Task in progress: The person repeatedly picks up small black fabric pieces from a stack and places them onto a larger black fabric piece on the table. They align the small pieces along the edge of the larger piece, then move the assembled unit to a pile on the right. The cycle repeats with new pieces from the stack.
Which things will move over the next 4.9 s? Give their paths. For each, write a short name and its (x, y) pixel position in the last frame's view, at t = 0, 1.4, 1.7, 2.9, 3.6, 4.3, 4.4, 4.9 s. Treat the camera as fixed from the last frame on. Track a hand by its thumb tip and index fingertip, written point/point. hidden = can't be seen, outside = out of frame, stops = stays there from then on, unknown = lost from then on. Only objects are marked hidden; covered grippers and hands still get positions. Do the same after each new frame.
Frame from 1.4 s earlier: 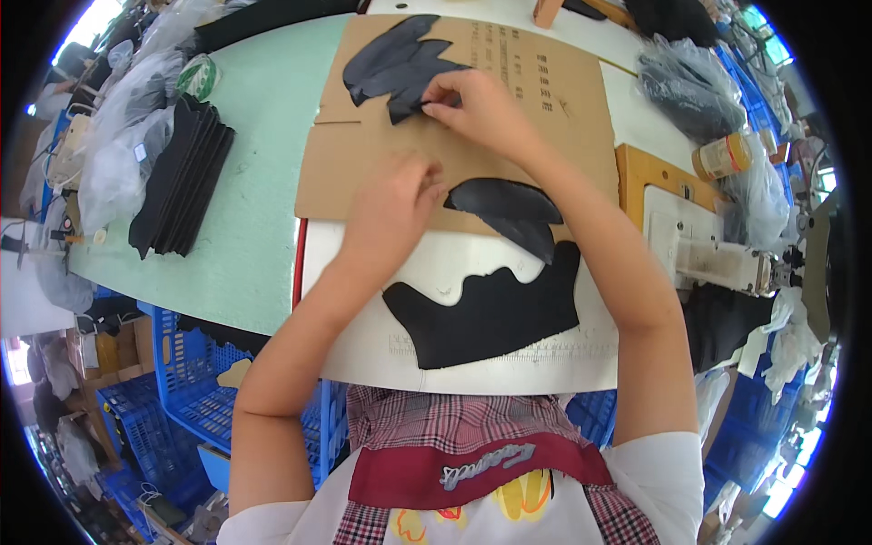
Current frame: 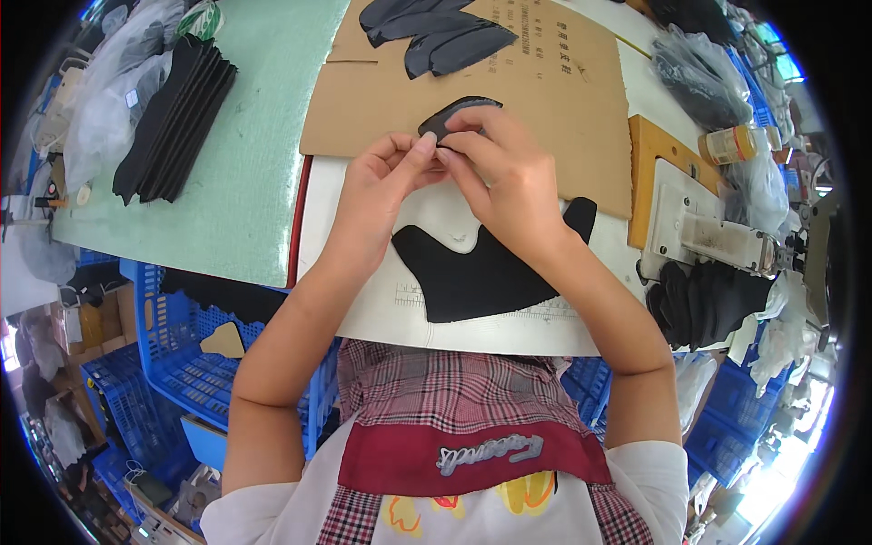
large black winged fabric piece: (484, 279) (484, 279) (544, 269) (493, 237) stops
small black curved fabric piece: (456, 114) (633, 111) (609, 171) (517, 257) (510, 276) (496, 273) stops
left hand: (423, 134)/(441, 148) (392, 115)/(385, 112) (511, 276)/(486, 194) (473, 281)/(462, 280) (449, 282)/(443, 277) (444, 288)/(439, 266) (445, 287)/(438, 259) (444, 290)/(437, 251)
right hand: (450, 153)/(453, 143) (675, 117)/(676, 91) (638, 167)/(638, 150) (558, 261)/(562, 254) (585, 279)/(584, 268) (558, 269)/(562, 256) (554, 267)/(560, 253) (550, 268)/(556, 254)

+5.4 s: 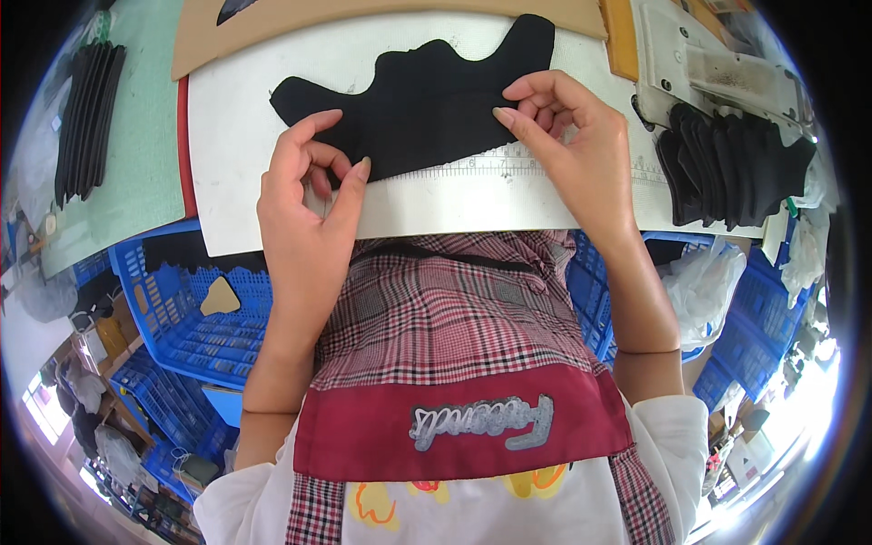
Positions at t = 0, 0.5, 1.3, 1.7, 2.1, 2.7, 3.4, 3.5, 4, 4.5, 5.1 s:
large black winged fabric piece: (422, 93) (423, 102) (434, 95) (429, 96) (427, 95) (430, 94) (432, 94) (430, 92) (432, 99) (426, 99) (443, 117)
small black curved fabric piece: (429, 134) (431, 141) (459, 128) (458, 128) (446, 126) (455, 127) (449, 130) (446, 128) (425, 141) (440, 154) (472, 173)
left hand: (360, 170)/(339, 120) (360, 178)/(344, 134) (485, 218)/(464, 122) (482, 223)/(462, 126) (474, 221)/(458, 128) (474, 220)/(459, 130) (469, 218)/(456, 132) (469, 220)/(454, 132) (413, 245)/(377, 156) (447, 253)/(419, 160) (430, 229)/(451, 173)
right hand: (505, 116)/(513, 98) (505, 128)/(513, 111) (502, 122)/(508, 105) (517, 140)/(517, 108) (450, 208)/(474, 129) (451, 212)/(477, 130) (451, 214)/(476, 133) (449, 214)/(475, 133) (444, 219)/(473, 134) (451, 227)/(478, 144) (474, 258)/(503, 175)

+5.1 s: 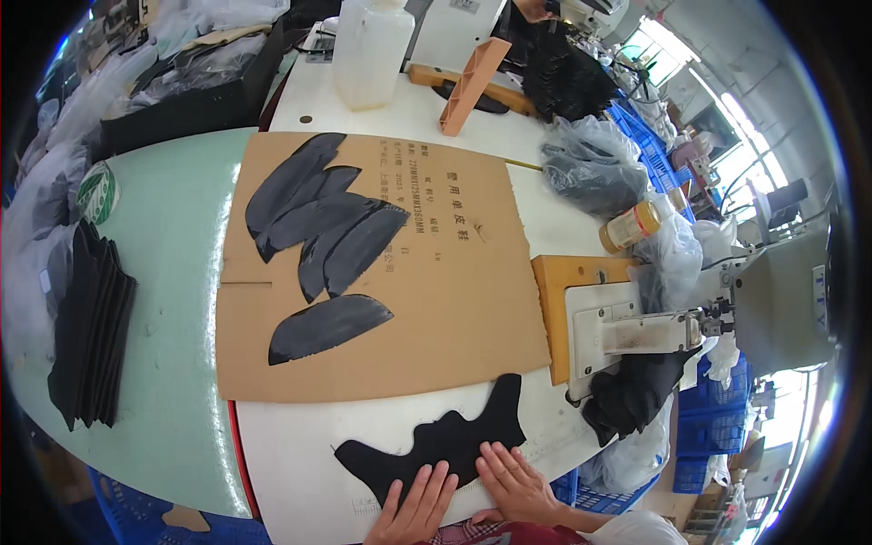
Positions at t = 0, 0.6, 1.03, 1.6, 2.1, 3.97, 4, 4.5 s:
large black winged fabric piece: (443, 443) (441, 449) (433, 472) (442, 495) (43, 253) (71, 320) stops
large black winged fabric piece: hidden hidden hidden hidden hidden (602, 425) (574, 436) (430, 471)
small black curved fabric piece: (456, 465) (447, 470) (433, 490) (446, 516) (43, 282) hidden hidden hidden
left hand: (435, 509)/(448, 474) (452, 496)/(429, 459) (446, 508)/(421, 457) (410, 518)/(447, 474) (65, 313)/(36, 261) (509, 508)/(499, 439) (499, 502)/(486, 436) (371, 466)/(332, 441)
right hand: (466, 516)/(477, 459) (485, 459)/(503, 422) (494, 453)/(509, 425) (505, 447)/(512, 422) (521, 451)/(520, 428) (597, 453)/(608, 429) (565, 472)/(572, 447) (314, 388)/(308, 353)

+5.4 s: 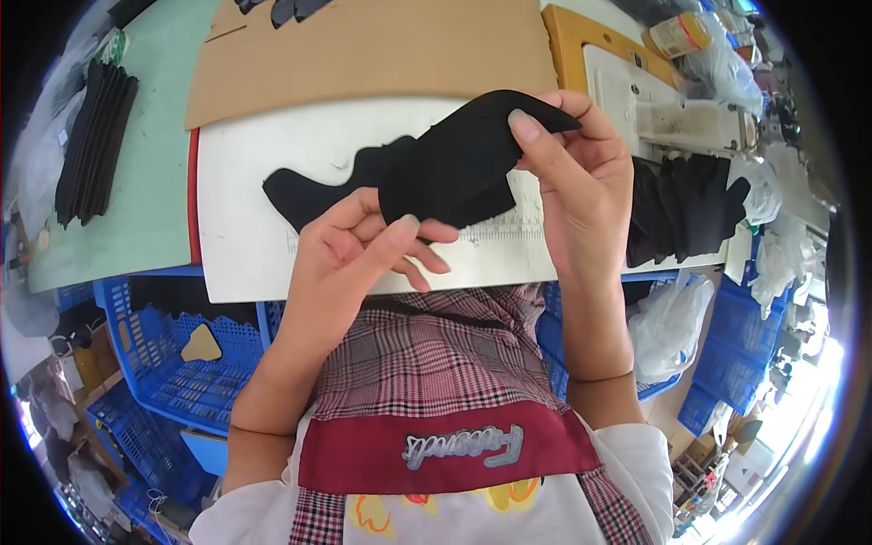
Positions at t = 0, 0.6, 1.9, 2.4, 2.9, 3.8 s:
large black winged fabric piece: (365, 184) (400, 186) (398, 182) (375, 193) (401, 187) hidden
small black curved fabric piece: (463, 157) (417, 220) (409, 220) (388, 227) (410, 216) hidden
left hand: (396, 216)/(414, 191) (347, 253)/(335, 225) (344, 249)/(330, 206) (462, 282)/(445, 196) (388, 314)/(336, 231) unknown
right hand: (518, 121)/(522, 95) (490, 202)/(492, 192) (473, 207)/(478, 184) (473, 204)/(483, 186) (383, 319)/(393, 230) (695, 239)/(702, 220)

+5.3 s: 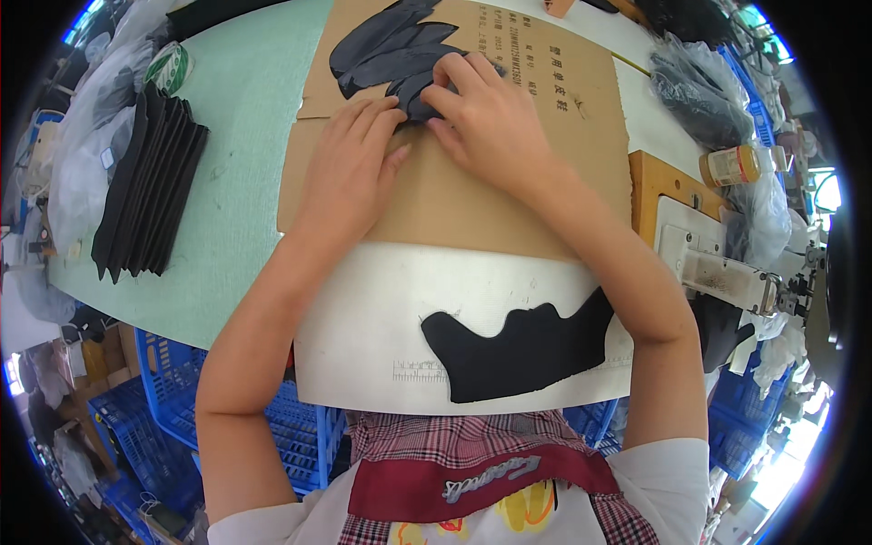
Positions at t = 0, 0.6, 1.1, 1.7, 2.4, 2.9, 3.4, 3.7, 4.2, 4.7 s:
large black winged fabric piece: (529, 350) (529, 350) (529, 350) (529, 350) (533, 343) (521, 320) (522, 321) (522, 321) (522, 323) (502, 319)
small black curved fabric piece: (436, 98) (671, 55) (639, 304) (593, 348) (532, 366) (520, 351) (519, 353) (519, 353) (520, 354) (505, 356)
small black curved fabric piece: (411, 90) (444, 91) (434, 85) (436, 109) stops
left hand: (398, 150)/(399, 116) (397, 139)/(396, 120) (383, 114)/(370, 99) (522, 372)/(526, 343) (457, 350)/(454, 331) (455, 342)/(453, 312) (454, 343)/(456, 312) (454, 343)/(454, 310) (466, 347)/(474, 309) (475, 418)/(460, 340)
right hand: (437, 120)/(438, 106) (668, 53)/(675, 53) (651, 297)/(667, 265) (617, 334)/(631, 289) (579, 345)/(581, 331) (563, 336)/(571, 313) (561, 339)/(568, 319) (560, 338)/(567, 317) (559, 334)/(568, 314) (518, 367)/(543, 328)

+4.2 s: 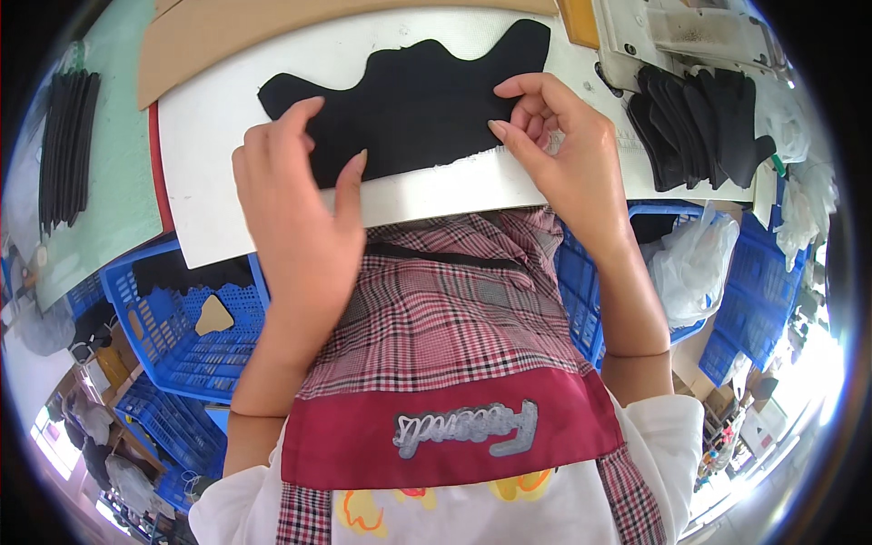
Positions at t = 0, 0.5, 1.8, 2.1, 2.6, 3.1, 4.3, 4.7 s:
large black winged fabric piece: (414, 95) (395, 107) (52, 138) (43, 162) stops
large black winged fabric piece: hidden hidden (484, 124) (414, 146) stops
small black curved fabric piece: (422, 136) (407, 148) (55, 155) hidden hidden hidden hidden hidden
small black curved fabric piece: hidden hidden outside outside outside outside hidden (499, 35)
left hand: (365, 161)/(344, 97) (418, 268)/(358, 156) (61, 138)/(45, 137) (139, 51)/(130, 47) outside outside (221, 8)/(212, 1) outside
right hand: (501, 128)/(504, 97) (453, 180)/(460, 108) (471, 224)/(452, 147) (330, 27)/outside outside outside unknown

